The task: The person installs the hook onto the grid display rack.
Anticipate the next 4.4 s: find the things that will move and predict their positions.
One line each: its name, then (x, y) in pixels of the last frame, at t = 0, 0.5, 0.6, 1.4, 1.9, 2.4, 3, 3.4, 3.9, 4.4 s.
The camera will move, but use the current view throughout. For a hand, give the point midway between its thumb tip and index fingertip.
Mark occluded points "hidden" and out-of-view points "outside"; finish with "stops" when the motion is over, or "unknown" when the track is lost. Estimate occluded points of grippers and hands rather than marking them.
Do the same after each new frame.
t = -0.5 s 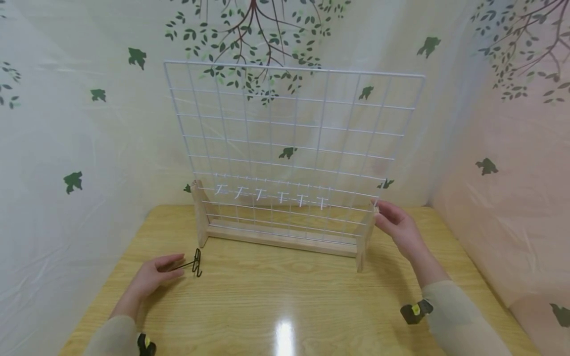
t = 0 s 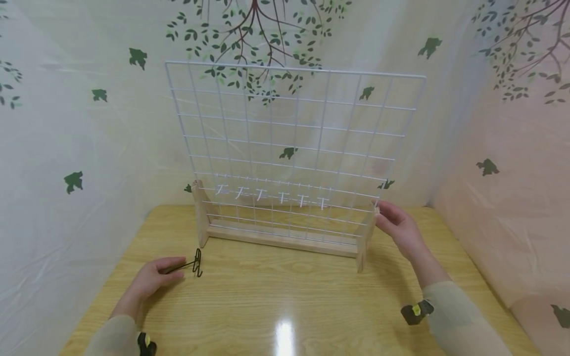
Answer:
black metal hook: (193, 263) (193, 263) (193, 263) (195, 267) (198, 261) (211, 245) (212, 214) (207, 189) (206, 155) (210, 149)
left hand: (186, 266) (186, 267) (186, 267) (185, 269) (188, 258) (200, 243) (200, 213) (192, 184) (192, 154) (201, 149)

